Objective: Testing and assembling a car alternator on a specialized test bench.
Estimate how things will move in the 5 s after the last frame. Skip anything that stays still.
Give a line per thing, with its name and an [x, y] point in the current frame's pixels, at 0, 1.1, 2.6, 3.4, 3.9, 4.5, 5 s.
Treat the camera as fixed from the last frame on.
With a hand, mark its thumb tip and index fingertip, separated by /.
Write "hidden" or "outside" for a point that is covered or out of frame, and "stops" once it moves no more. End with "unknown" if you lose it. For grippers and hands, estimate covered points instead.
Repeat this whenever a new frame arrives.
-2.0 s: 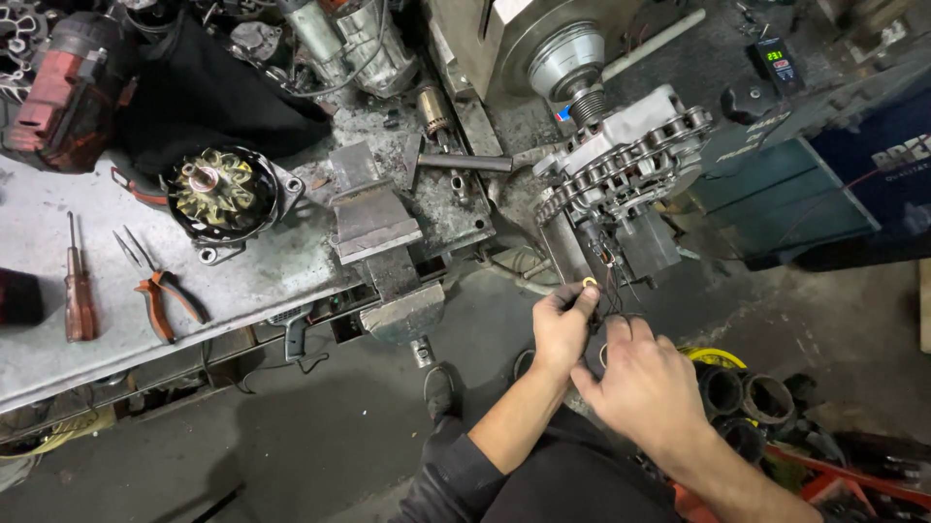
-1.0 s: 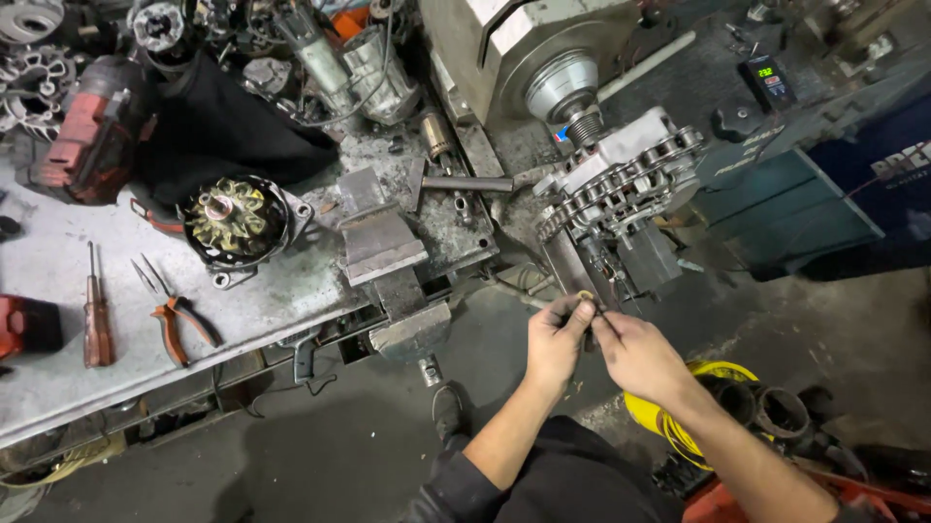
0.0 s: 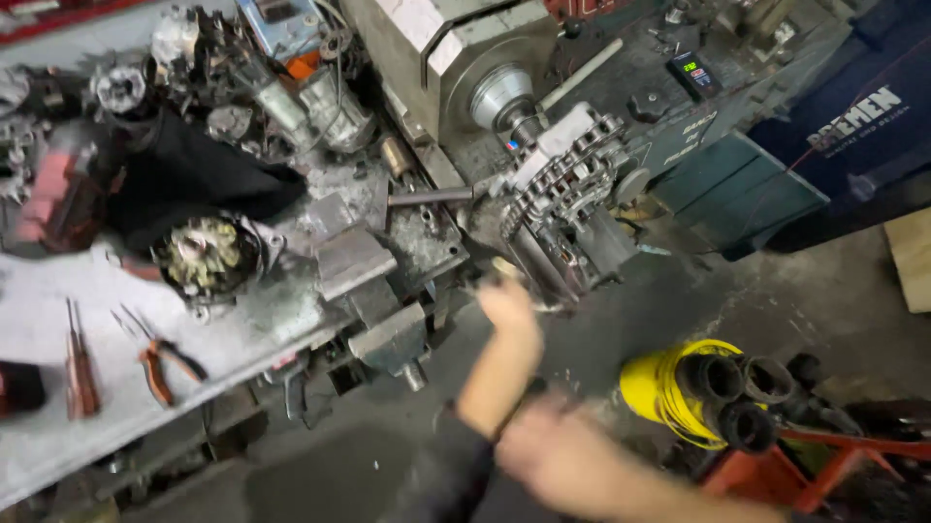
test lamp with black wires and ring terminal: [512, 276] hidden [555, 322] [556, 325] [555, 301] [569, 271] [554, 285]
left hand: [506, 278]/[507, 273] [550, 309]/[550, 293] [542, 305]/[546, 304] [545, 306]/[547, 305] [562, 302]/[556, 296] [574, 278]/[549, 261] [553, 276]/[543, 268]
right hand: [518, 462]/[520, 458] [387, 216]/[394, 218] [562, 293]/[557, 289] [566, 297]/[555, 285] [564, 295]/[564, 291] [587, 263]/[582, 246] [617, 280]/[610, 268]

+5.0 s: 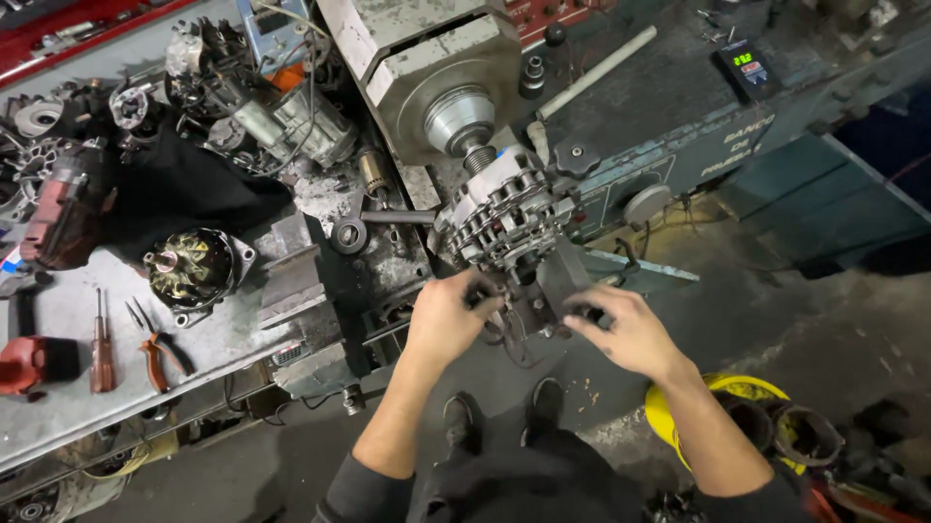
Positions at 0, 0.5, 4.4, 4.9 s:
left hand: [497, 307]/[489, 296] [497, 288]/[469, 283] unknown
right hand: [570, 319]/[568, 304] [611, 339]/[607, 325] outside unknown

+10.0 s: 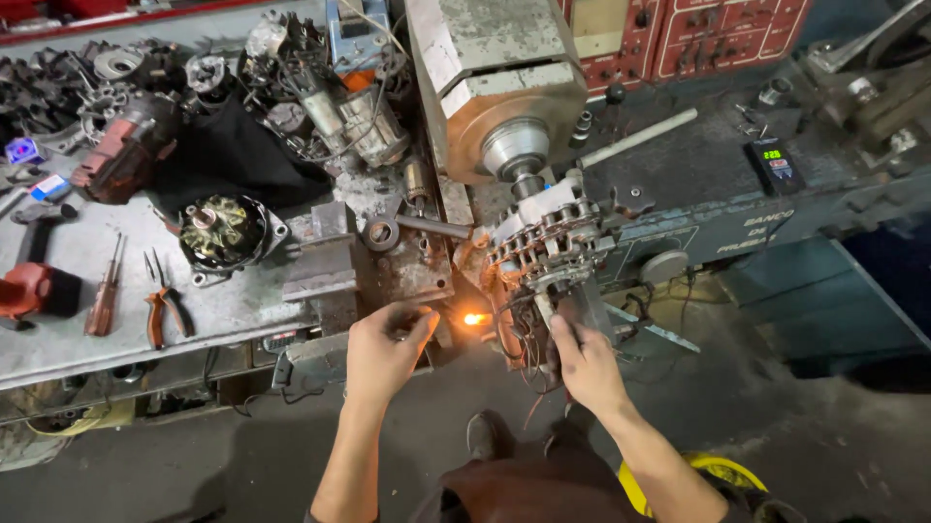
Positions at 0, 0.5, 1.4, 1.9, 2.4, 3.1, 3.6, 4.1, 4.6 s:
left hand: [429, 325]/[429, 318] [435, 359]/[435, 351] [459, 411]/[451, 407] [480, 451]/[468, 450] unknown
right hand: [556, 323]/[555, 363] [594, 288]/[606, 300] [607, 189]/[638, 197] [632, 237]/[601, 202] [609, 232]/[620, 181] [693, 247]/[688, 253] [646, 267]/[644, 272] [602, 279]/[602, 288] [588, 280]/[592, 288]

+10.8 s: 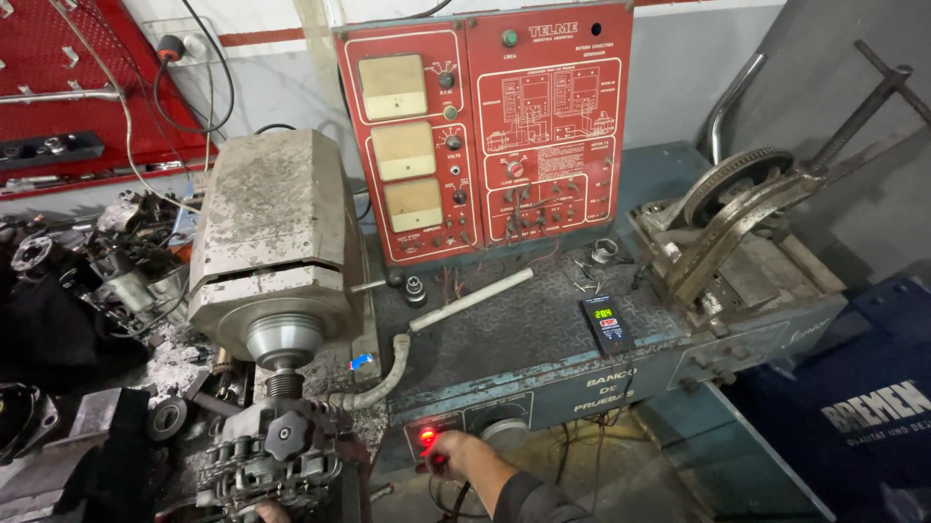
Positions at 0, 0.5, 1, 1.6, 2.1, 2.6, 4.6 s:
black star knob: [287, 434] [287, 434] [287, 434] [315, 404] [337, 390] [315, 416] [304, 422]
right hand: [428, 461]/[421, 457] [430, 449]/[427, 447] [450, 451]/[447, 444] [297, 430]/[280, 399] [320, 390]/[343, 376] [294, 421]/[306, 370] [290, 433]/[303, 384]

